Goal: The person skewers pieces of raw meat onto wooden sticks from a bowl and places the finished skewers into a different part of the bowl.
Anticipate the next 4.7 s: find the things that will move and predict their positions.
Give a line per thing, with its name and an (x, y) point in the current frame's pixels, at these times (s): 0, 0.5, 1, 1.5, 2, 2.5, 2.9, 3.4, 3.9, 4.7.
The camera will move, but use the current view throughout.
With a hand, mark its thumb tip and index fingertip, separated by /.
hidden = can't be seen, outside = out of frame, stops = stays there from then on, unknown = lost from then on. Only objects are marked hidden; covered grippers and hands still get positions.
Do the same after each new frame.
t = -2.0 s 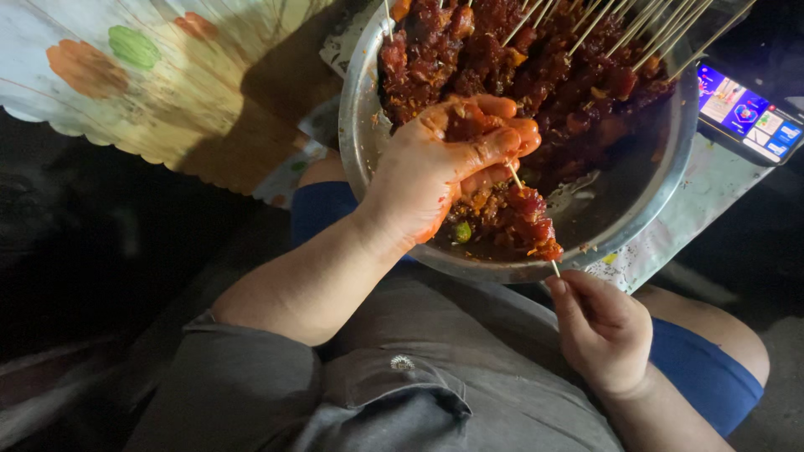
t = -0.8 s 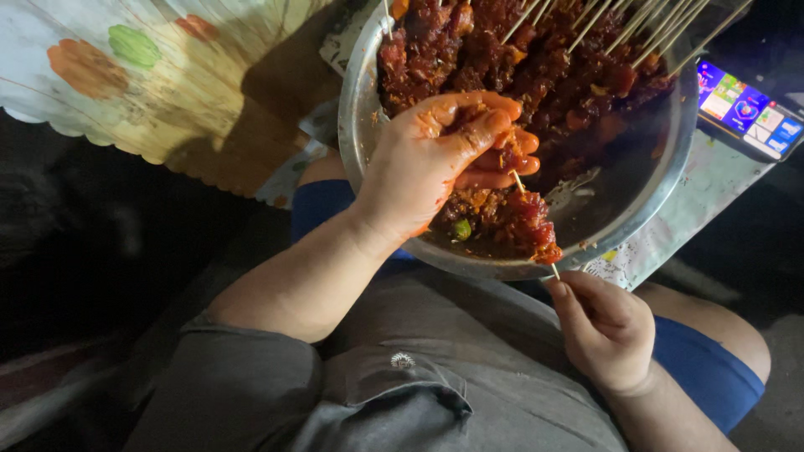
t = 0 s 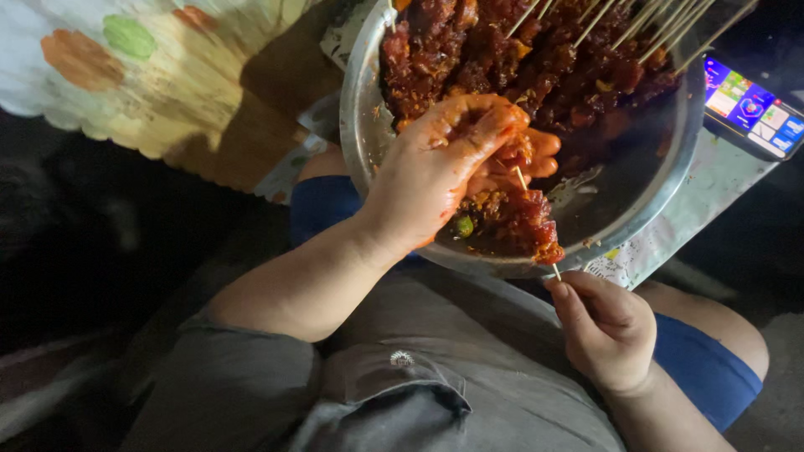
wooden skewer with meat: (531, 207) (535, 206) (539, 200) (537, 198) (534, 197) (533, 194) (535, 187) (538, 188) (543, 187) (518, 69)
marinated meat strip: (511, 148) (529, 155) (544, 177) (528, 161) (514, 155) (517, 149) (523, 141) (528, 136) (526, 137) hidden
left hand: (491, 112)/(529, 110) (512, 136)/(541, 137) (536, 167)/(561, 168) (539, 171)/(553, 153) (526, 156)/(542, 138) (542, 186)/(559, 150) (560, 224)/(576, 181) (562, 241)/(578, 177) (545, 201)/(560, 135) (478, 193)/(498, 175)
right hand: (557, 290)/(553, 284) (555, 287)/(553, 277) (558, 282)/(556, 276) (563, 287)/(559, 276) (562, 284)/(563, 277) (561, 283)/(558, 276) (563, 279)/(563, 272) (563, 278)/(564, 270) (575, 279)/(573, 266) (623, 1)/outside

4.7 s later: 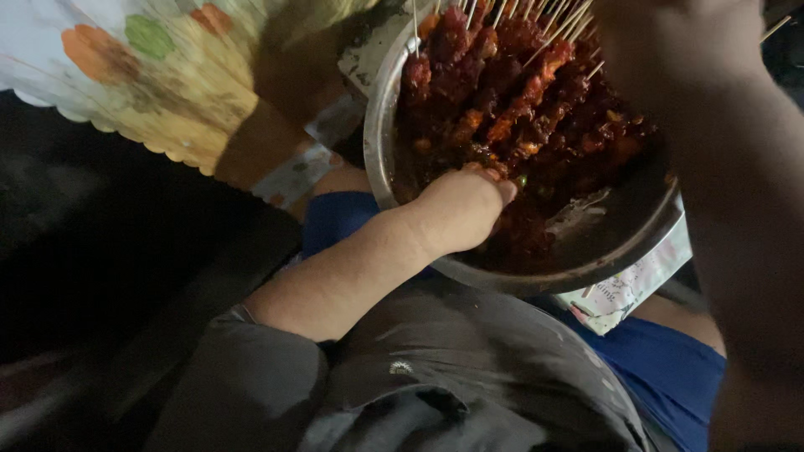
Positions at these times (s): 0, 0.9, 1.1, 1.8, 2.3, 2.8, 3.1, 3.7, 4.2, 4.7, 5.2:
wooden skewer: hidden hidden hidden hidden hidden hidden hidden hidden (791, 237) (778, 266) (606, 244)
left hand: (487, 209)/(507, 192) (510, 219)/(508, 189) (508, 221)/(509, 187) (509, 220)/(508, 188) (504, 223)/(495, 192) (506, 222)/(505, 186) (506, 221)/(505, 188) (495, 157)/(505, 145) (501, 256)/(514, 166) (482, 213)/(495, 170) (457, 161)/(455, 158)
right hand: (632, 34)/outside (742, 199)/outside (742, 194)/outside (632, 226)/(646, 213) (611, 218)/(624, 204) (609, 219)/(617, 208) (612, 214)/(616, 206) (672, 205)/(662, 208) (750, 273)/(750, 260) (718, 332)/(716, 291) (632, 314)/(606, 304)

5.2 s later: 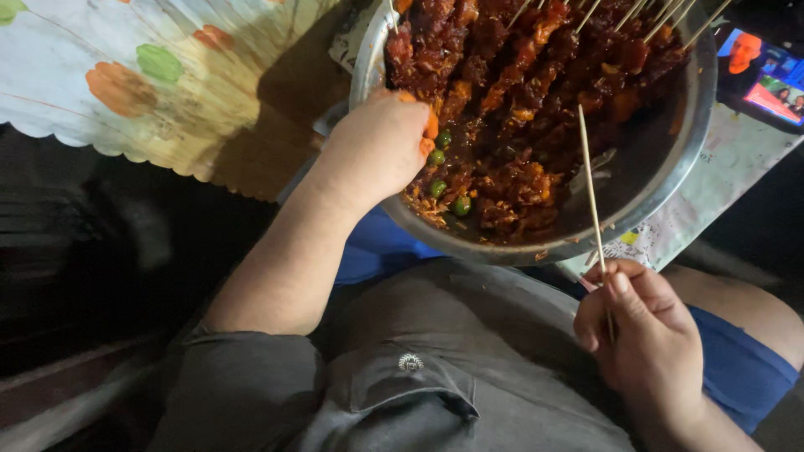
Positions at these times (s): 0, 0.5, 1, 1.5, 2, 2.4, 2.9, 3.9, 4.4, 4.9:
wooden skewer: (593, 207) (626, 189) (637, 187) (644, 189) (592, 199) (593, 195) (537, 203) (542, 205) (541, 209) (551, 200)
small marinated meat chunk: hidden hidden hidden hidden (473, 181) (478, 154) (496, 125) (515, 153) (526, 179) (552, 205)
left hand: (428, 139)/(426, 135) (454, 183)/(449, 177) (454, 193)/(452, 180) (460, 199)/(453, 182) (481, 173)/(515, 135) (496, 160)/(513, 142) (475, 91)/(514, 103) (508, 133)/(520, 133) (531, 166)/(533, 166) (529, 153)/(537, 156)
right hand: (624, 278)/(598, 271) (609, 276)/(592, 272) (630, 270)/(612, 259) (630, 274)/(616, 262) (602, 275)/(584, 260) (597, 273)/(593, 252) (563, 276)/(559, 265) (564, 276)/(562, 263) (563, 282)/(563, 273) (570, 273)/(568, 262)

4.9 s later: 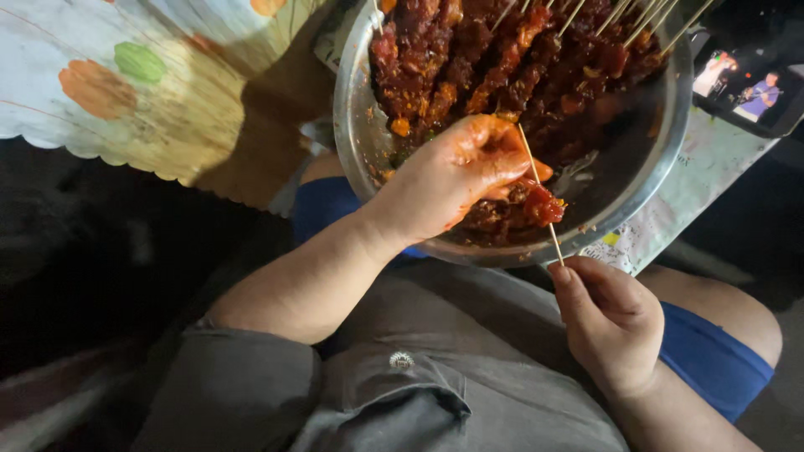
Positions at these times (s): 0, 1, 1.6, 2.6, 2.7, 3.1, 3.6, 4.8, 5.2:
wooden skewer: (543, 201) (559, 196) (556, 199) (516, 205) (516, 205) (523, 202) (528, 199) (533, 192) (526, 194)
small marinated meat chunk: (544, 206) (561, 201) (557, 204) (517, 212) (519, 212) (525, 212) (532, 212) (537, 203) (537, 227)
red marinated meat chunk: hidden hidden (458, 161) (473, 131) (475, 136) (482, 138) (504, 160) (523, 159) (513, 165)
left hand: (524, 153)/(531, 157) (423, 182)/(426, 176) (447, 174)/(471, 151) (465, 104)/(480, 94) (470, 106)/(488, 96) (476, 120)/(499, 108) (484, 125)/(516, 133) (531, 191)/(546, 175) (501, 137)/(530, 140)
right hand: (561, 274)/(559, 263) (574, 275)/(570, 264) (572, 276)/(566, 266) (543, 276)/(541, 265) (542, 274)/(541, 264) (544, 274)/(545, 266) stops

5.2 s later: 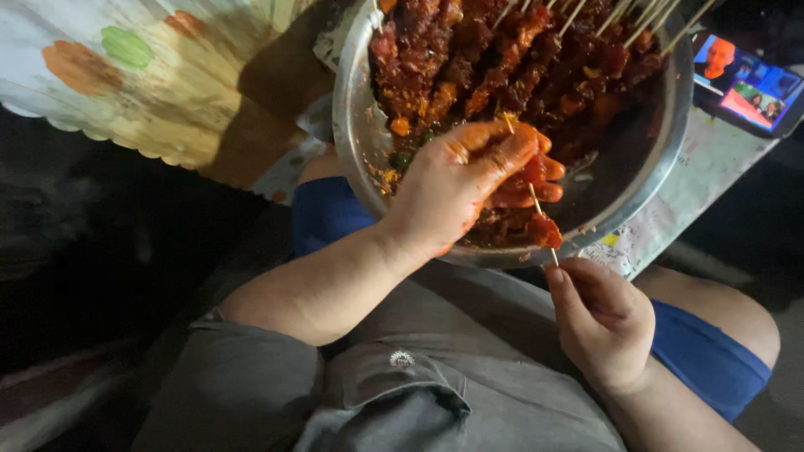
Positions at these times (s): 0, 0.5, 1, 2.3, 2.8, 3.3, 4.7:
wooden skewer: (535, 197) (555, 191) (560, 193) (545, 193) (522, 203) (529, 202) (558, 191)
small marinated meat chunk: (545, 231) (565, 236) (570, 240) (559, 237) (538, 245) (545, 243) (568, 241)
red marinated meat chunk: (528, 168) (558, 208) (566, 211) (552, 210) (528, 221) (536, 219) (564, 217)
marinated meat piece: hidden hidden hidden (489, 142) (484, 126) (498, 133) (558, 189)
left hand: (517, 140)/(544, 144) (486, 119)/(484, 93) (400, 143)/(401, 146) (479, 126)/(502, 118) (469, 100)/(497, 118) (482, 122)/(511, 123) (479, 126)/(474, 108)
right hand: (553, 277)/(555, 267) (567, 281)/(567, 268) (574, 282)/(572, 269) (566, 281)/(564, 267) (551, 285)/(548, 275) (553, 283)/(554, 271) (571, 284)/(571, 271)

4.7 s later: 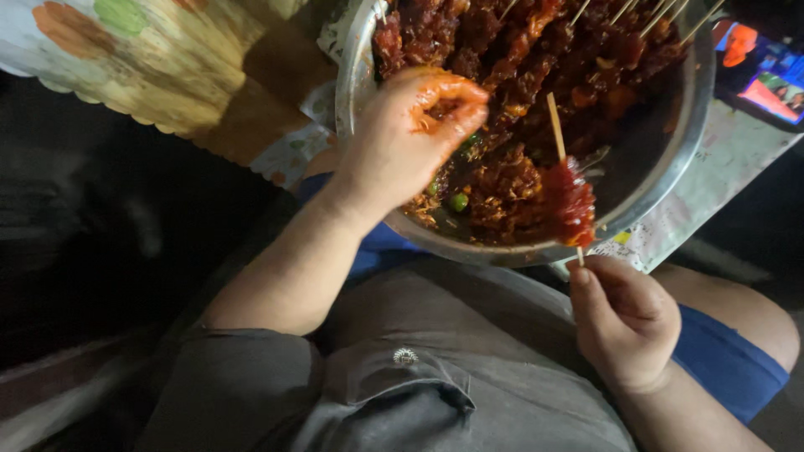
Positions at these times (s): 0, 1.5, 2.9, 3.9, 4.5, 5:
wooden skewer: (567, 182) (581, 179) (520, 192) (547, 192) (537, 192) (547, 203)
small marinated meat chunk: (577, 235) (589, 233) (542, 238) (561, 239) (553, 242) (565, 250)
red marinated meat chunk: (573, 210) (586, 207) (532, 215) (556, 214) (546, 217) (556, 225)
marinated meat piece: (567, 181) (580, 176) (521, 188) (546, 186) (536, 190) (546, 201)
dark marinated meat piece: hidden (487, 145) (484, 113) (518, 135) (505, 136) (519, 165)
left hand: (485, 115)/(480, 96) (469, 116)/(478, 105) (472, 82)/(476, 78) (489, 112)/(514, 74) (486, 93)/(513, 80) (515, 140)/(530, 104)
right hand: (579, 278)/(580, 265) (591, 276)/(591, 264) (556, 280)/(555, 269) (566, 281)/(566, 268) (559, 284)/(559, 268) (569, 287)/(569, 273)

